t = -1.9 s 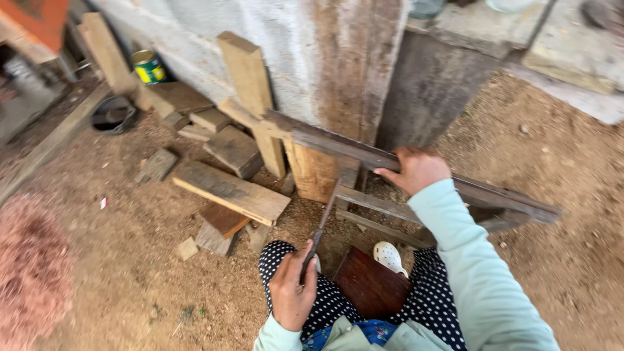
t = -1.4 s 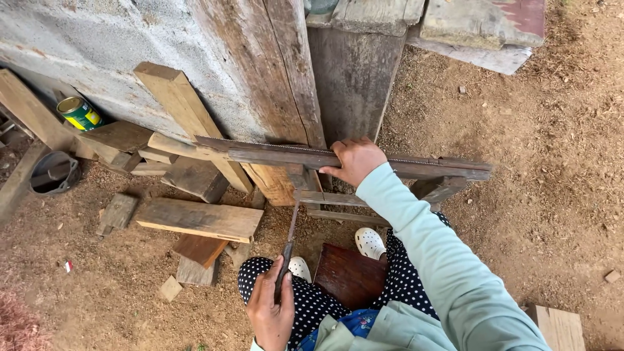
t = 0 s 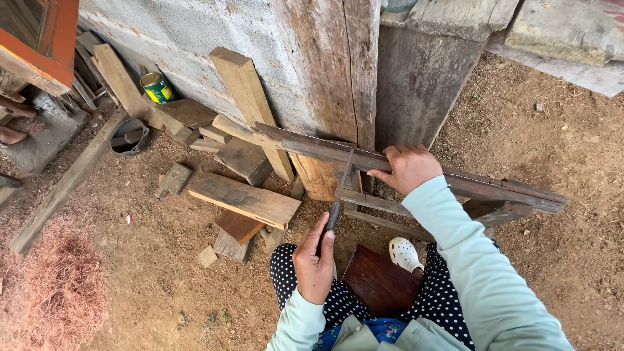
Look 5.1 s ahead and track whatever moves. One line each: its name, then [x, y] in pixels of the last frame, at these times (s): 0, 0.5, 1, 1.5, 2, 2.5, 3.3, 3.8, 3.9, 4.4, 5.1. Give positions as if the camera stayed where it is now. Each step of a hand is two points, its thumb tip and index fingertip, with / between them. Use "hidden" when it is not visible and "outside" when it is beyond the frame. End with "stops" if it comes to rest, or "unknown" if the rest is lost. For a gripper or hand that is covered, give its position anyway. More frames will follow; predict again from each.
metal file with dark handle: [338, 199] [343, 200] [343, 199] [352, 161] [345, 199] [345, 198] [344, 199] [356, 162] [353, 161] [347, 201] [350, 184]
left hand: [331, 233]/[326, 213] [336, 237]/[332, 215] [337, 238]/[332, 215] [341, 188]/[339, 171] [338, 237]/[333, 214] [337, 234]/[333, 214] [338, 236]/[334, 213] [347, 190]/[345, 172] [342, 192]/[341, 174] [340, 238]/[337, 216] [341, 219]/[337, 198]

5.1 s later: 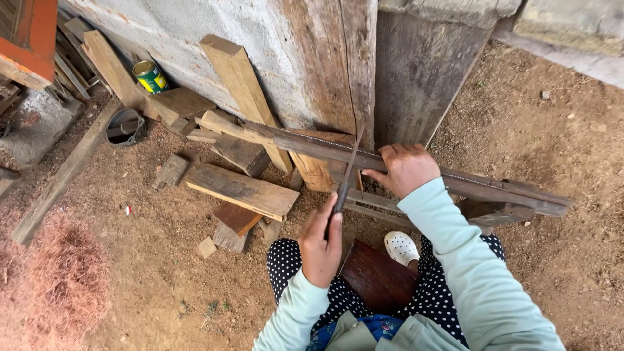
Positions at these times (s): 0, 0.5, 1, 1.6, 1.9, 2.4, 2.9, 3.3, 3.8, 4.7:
metal file with dark handle: [346, 180] [347, 201] [355, 166] [346, 197] [346, 202] [354, 174] [348, 184] [346, 206] [347, 205] [362, 162]
left hand: [337, 216]/[332, 194] [342, 238]/[336, 215] [347, 205]/[344, 183] [336, 235]/[332, 213] [337, 239]/[333, 216] [345, 210]/[342, 188] [335, 221]/[330, 196] [338, 242]/[334, 220] [340, 242]/[335, 220] [354, 193]/[352, 174]

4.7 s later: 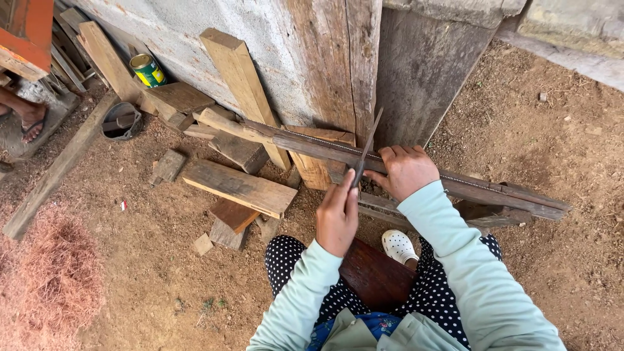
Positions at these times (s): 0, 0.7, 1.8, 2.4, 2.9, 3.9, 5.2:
metal file with dark handle: [363, 160] [349, 199] [356, 180] [352, 201] [367, 164] [314, 209] [361, 185]
hand saw clamped in wooden stand: [387, 167] [388, 163] [390, 164] [389, 163] [389, 164] [397, 139] [390, 148]
left hand: [353, 191]/[352, 171] [341, 236]/[337, 213] [343, 218]/[341, 195] [343, 238]/[339, 214] [359, 200]/[355, 176] [307, 241]/[301, 221] [359, 222]/[352, 197]
right hand: [367, 177]/[389, 158] [365, 172]/[389, 155] [367, 172]/[392, 157] [368, 174]/[392, 155] [370, 173]/[390, 153] [407, 159]/[435, 129] [402, 167]/[432, 151]

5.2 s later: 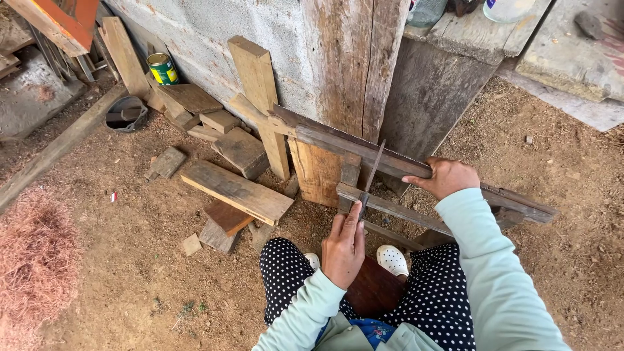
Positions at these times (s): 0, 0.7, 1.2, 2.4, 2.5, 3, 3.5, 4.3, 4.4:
metal file with dark handle: [367, 191] [370, 190] [376, 163] [372, 180] [375, 170] [368, 185] [371, 191] stops
left hand: [360, 226]/[357, 201] [364, 225]/[361, 200] [366, 189]/[365, 168] [362, 215]/[361, 191] [367, 201]/[366, 178] [358, 221]/[355, 194] [363, 228]/[359, 200] [363, 219]/[360, 193] [365, 222]/[362, 196]

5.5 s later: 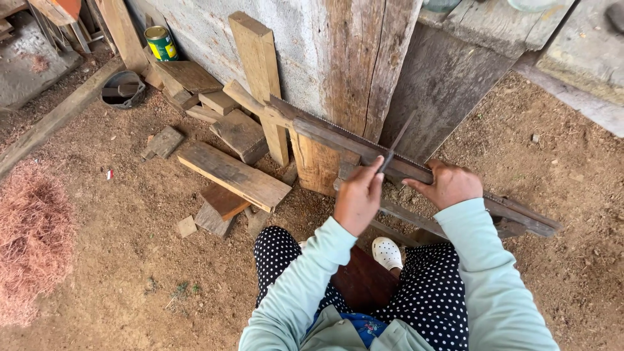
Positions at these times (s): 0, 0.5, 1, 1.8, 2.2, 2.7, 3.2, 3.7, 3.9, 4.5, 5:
metal file with dark handle: [389, 156] [377, 185] [387, 165] [381, 196] [331, 259] [322, 263] [328, 257] [333, 252] [334, 252] [331, 256] [331, 256]
hand saw clamped in wooden stand: [393, 165] [396, 161] [394, 162] [404, 153] [407, 139] [416, 130] [408, 135] [398, 153] [397, 155] [389, 167] [380, 163]
left hand: [377, 181]/[377, 160] [364, 221]/[364, 193] [378, 195]/[377, 169] [368, 232]/[368, 207] [325, 271]/[329, 251] [316, 271]/[320, 257] [322, 264]/[325, 252] stops
right hand: [402, 186]/[433, 176] [404, 181]/[432, 166] [403, 181]/[433, 171] [412, 175]/[443, 165] [421, 157]/[452, 136] [423, 152]/[456, 123] [417, 158]/[447, 130] [399, 173]/[424, 146] [398, 174]/[420, 148] [517, 180]/[509, 182] [546, 221]/[548, 208]

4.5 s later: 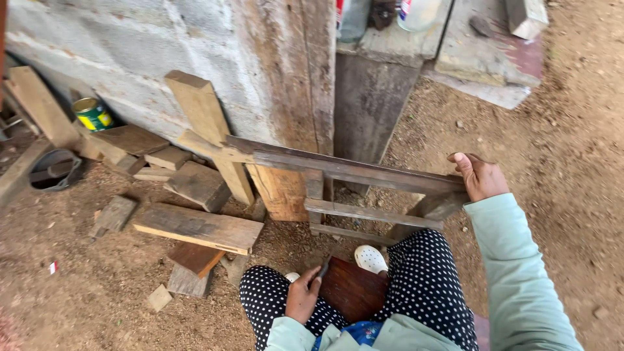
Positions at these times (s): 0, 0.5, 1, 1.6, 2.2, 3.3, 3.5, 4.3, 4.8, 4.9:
metal file with dark handle: [323, 270] [323, 271] [324, 271] [320, 267] [287, 222] [307, 200] [306, 197] [302, 200] [304, 175] [306, 168]
left hand: [319, 279]/[319, 267] [318, 278]/[319, 267] [320, 278]/[319, 267] [316, 277]/[316, 264] [291, 253]/[282, 234] [310, 231]/[300, 210] [307, 226]/[299, 207] [302, 230]/[296, 212] [304, 201]/[298, 184] [304, 190]/[300, 176]
right hand: [458, 155]/[452, 158] [490, 183]/[488, 172] [404, 187]/[418, 158] [322, 186]/[331, 149] [329, 179]/[336, 140] [328, 183]/[340, 159] [328, 183]/[340, 159] [327, 185]/[339, 159] [328, 187]/[338, 162] [328, 188]/[338, 167]

